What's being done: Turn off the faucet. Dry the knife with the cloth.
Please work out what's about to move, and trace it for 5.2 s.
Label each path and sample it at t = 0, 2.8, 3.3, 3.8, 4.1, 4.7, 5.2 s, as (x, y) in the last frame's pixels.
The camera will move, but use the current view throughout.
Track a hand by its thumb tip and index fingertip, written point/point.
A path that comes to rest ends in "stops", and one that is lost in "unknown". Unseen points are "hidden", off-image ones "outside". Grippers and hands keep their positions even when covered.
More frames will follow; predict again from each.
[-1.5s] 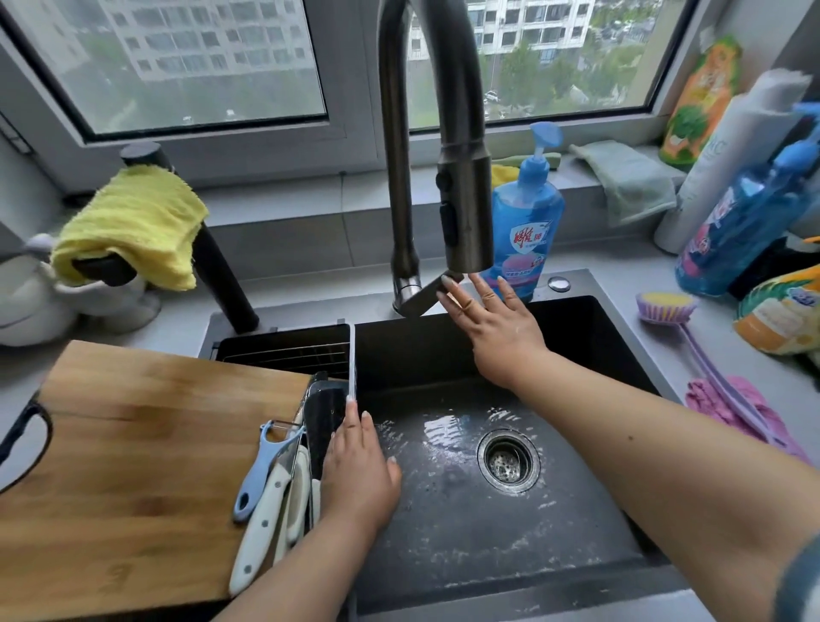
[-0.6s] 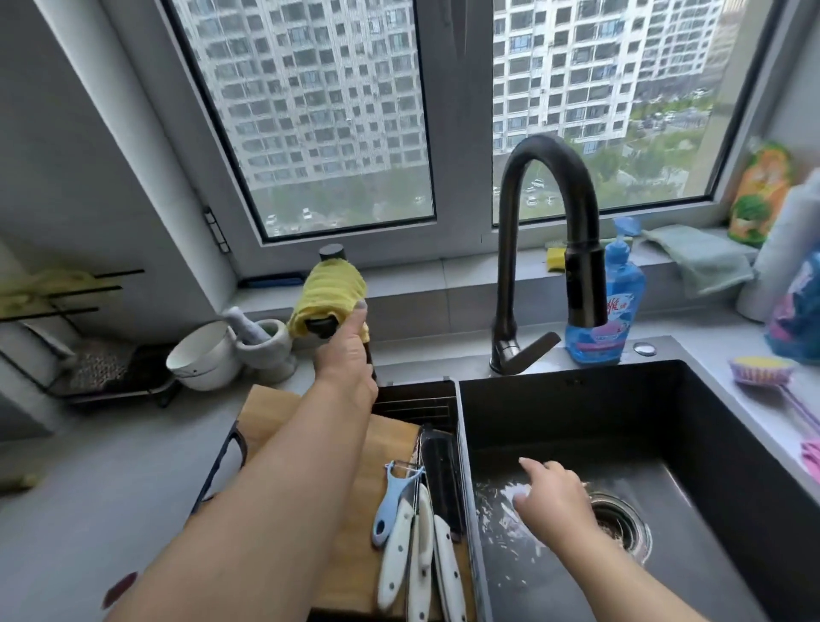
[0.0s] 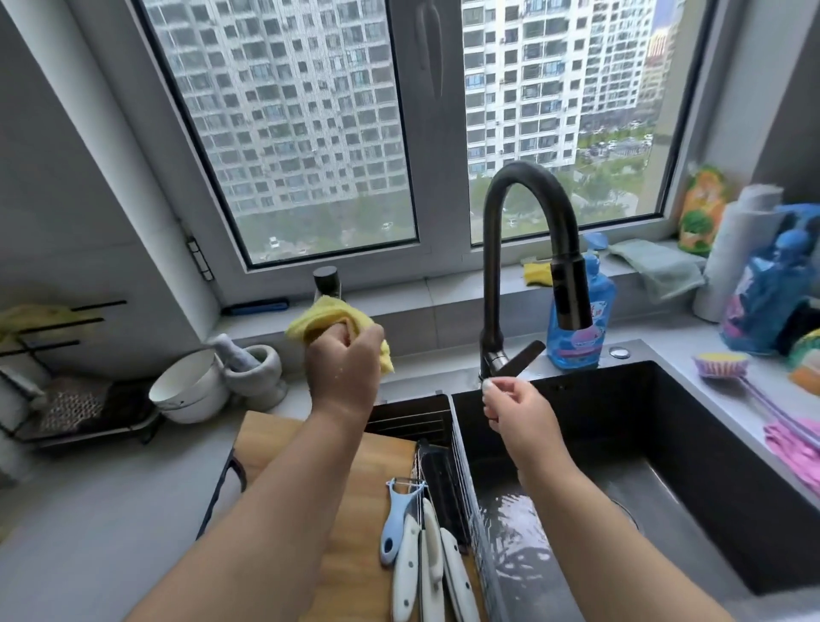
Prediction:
yellow cloth: (333, 318) (559, 460) (557, 461) (513, 415) (460, 367) (526, 403) (499, 375)
white-handled cleaver: (446, 528) (461, 519) (455, 507) (422, 464) (444, 442) (457, 403) (443, 380)
left hand: (373, 333)/(364, 350) (460, 549)/(476, 555) (447, 497)/(464, 521) (408, 463)/(419, 500) (442, 433)/(462, 469) (450, 439)/(437, 448) (417, 435)/(419, 388)
right hand: (485, 381)/(482, 381) (622, 428)/(565, 414) (616, 427)/(558, 417) (541, 387)/(503, 393) (465, 369)/(470, 358) (527, 373)/(487, 366) (554, 337)/(477, 319)

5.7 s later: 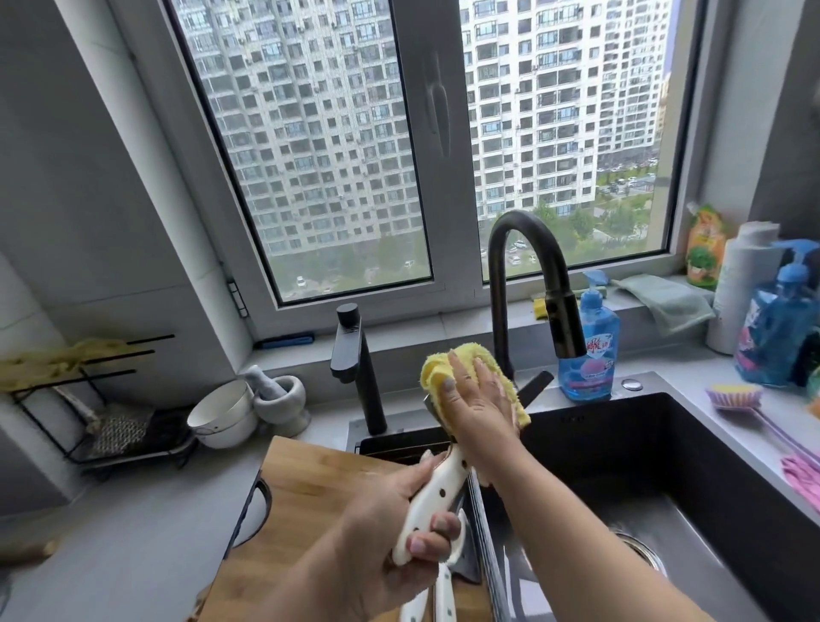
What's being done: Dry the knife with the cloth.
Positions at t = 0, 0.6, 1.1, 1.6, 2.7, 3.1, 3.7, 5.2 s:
yellow cloth: (464, 372) (501, 437) (438, 453) (403, 480) (325, 526) stops
white-handled cleaver: (448, 468) (453, 441) (419, 417) (350, 476) (231, 533) (224, 561) hidden hidden
left hand: (438, 453)/(472, 465) (428, 459)/(458, 499) (367, 445)/(405, 496) (336, 508)/(379, 556) (268, 527)/(285, 572) (186, 513)/(243, 591) outside unknown
right hand: (438, 373)/(446, 349) (510, 397)/(479, 378) (447, 419)/(412, 442) (399, 463)/(376, 498) (272, 531)/(248, 480) (232, 556)/(205, 511) outside unknown

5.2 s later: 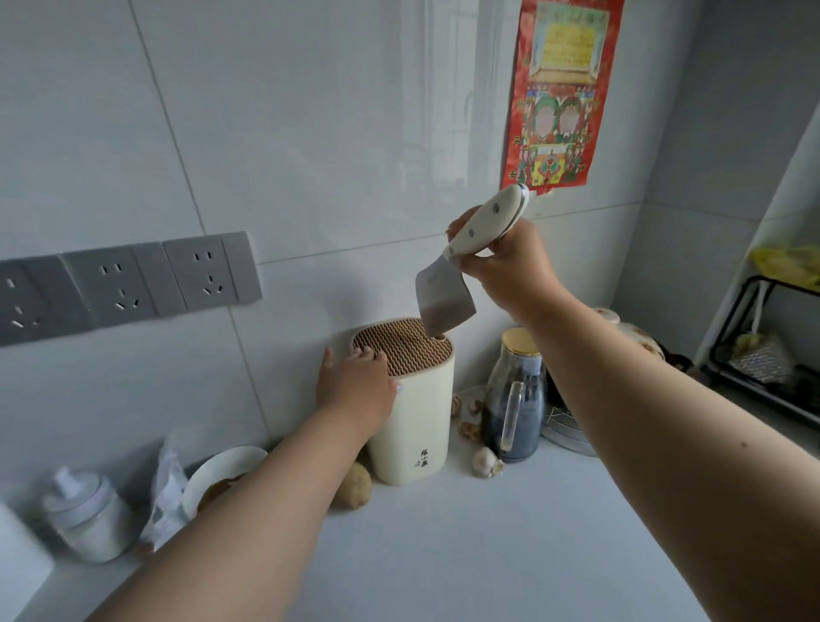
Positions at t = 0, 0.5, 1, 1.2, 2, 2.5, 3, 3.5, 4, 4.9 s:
white-handled cleaver: (459, 259) (440, 291) (430, 297) (432, 297) (462, 312) hidden hidden hidden hidden hidden
left hand: (395, 374)/(379, 348) (395, 373)/(380, 344) (396, 373)/(382, 341) (398, 374)/(382, 342) (639, 400)/(610, 399) outside outside outside outside outside
right hand: (454, 262)/(452, 234) (425, 285)/(433, 266) (413, 322)/(427, 299) (413, 320)/(431, 303) (648, 337)/(649, 333) outside outside outside unknown

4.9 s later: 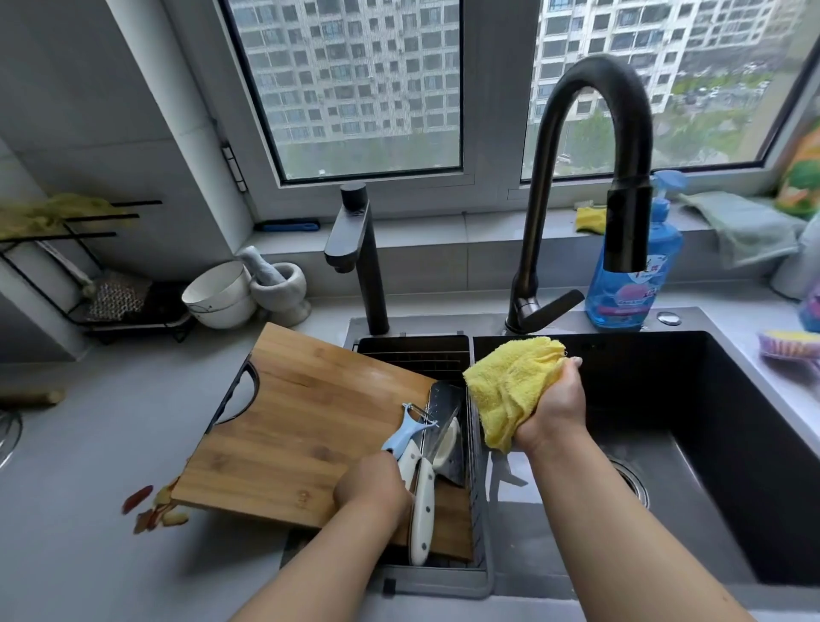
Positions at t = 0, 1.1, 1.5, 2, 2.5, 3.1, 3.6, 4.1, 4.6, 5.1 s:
yellow cloth: (510, 385) (520, 394) (486, 371) (422, 304) (502, 336) (464, 304) (469, 281) (491, 324) (416, 371) (366, 392)
white-handled cleaver: (410, 455) (430, 426) (400, 380) (386, 376) (426, 337) (424, 356) (435, 393) (425, 380) (399, 343) (312, 390)
left hand: (407, 487)/(389, 470) (429, 457)/(404, 448) (386, 432)/(373, 430) (391, 422)/(376, 430) (401, 414)/(401, 400) (398, 378)/(424, 345) (407, 434)/(438, 393) (355, 412)/(377, 453) (341, 368)/(374, 388) (254, 422)/(316, 455)
right hand: (577, 357)/(518, 348) (585, 361)/(525, 354) (534, 331)/(478, 333) (420, 320)/(440, 298) (507, 303)/(463, 288) (471, 274)/(435, 269) (470, 281)/(472, 269) (505, 287)/(489, 301) (402, 360)/(407, 381) (376, 364)/(367, 380)

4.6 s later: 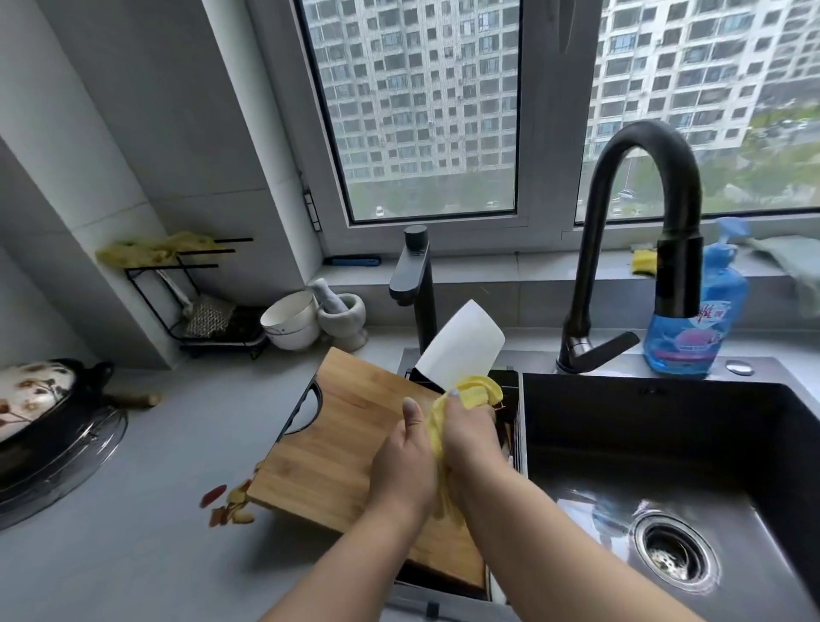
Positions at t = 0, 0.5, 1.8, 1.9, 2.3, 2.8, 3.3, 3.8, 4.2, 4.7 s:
yellow cloth: (466, 400) (418, 417) (319, 457) stops
white-handled cleaver: (452, 372) (373, 409) (192, 372) (171, 364) outside outside outside outside outside outside
left hand: (401, 391)/(427, 413) (324, 432)/(373, 469) (117, 339)/(115, 409) (58, 346)/(86, 415) outside outside outside outside outside outside
right hand: (454, 389)/(457, 409) (429, 391)/(419, 405) (172, 391)/(179, 362) (146, 380)/(155, 349) outside outside outside outside outside outside

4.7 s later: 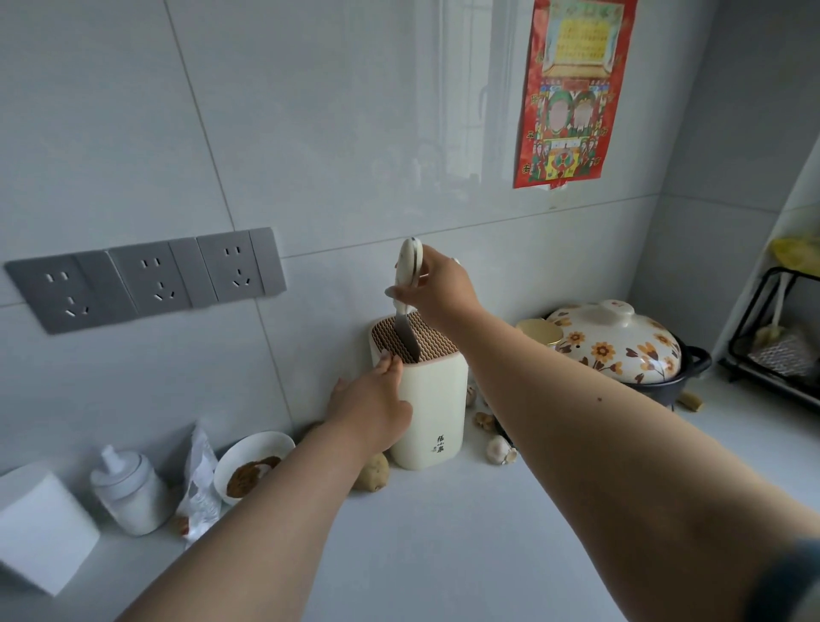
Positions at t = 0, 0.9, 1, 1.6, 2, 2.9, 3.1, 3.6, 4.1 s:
white-handled cleaver: (406, 289) (403, 306) (403, 306) (403, 306) hidden hidden hidden hidden hidden
left hand: (397, 395)/(396, 350) (425, 431)/(402, 361) (461, 450)/(431, 385) outside/(792, 531) outside outside outside unknown
right hand: (386, 293)/(404, 276) (461, 335)/(466, 332) (488, 340)/(489, 337) outside outside unknown

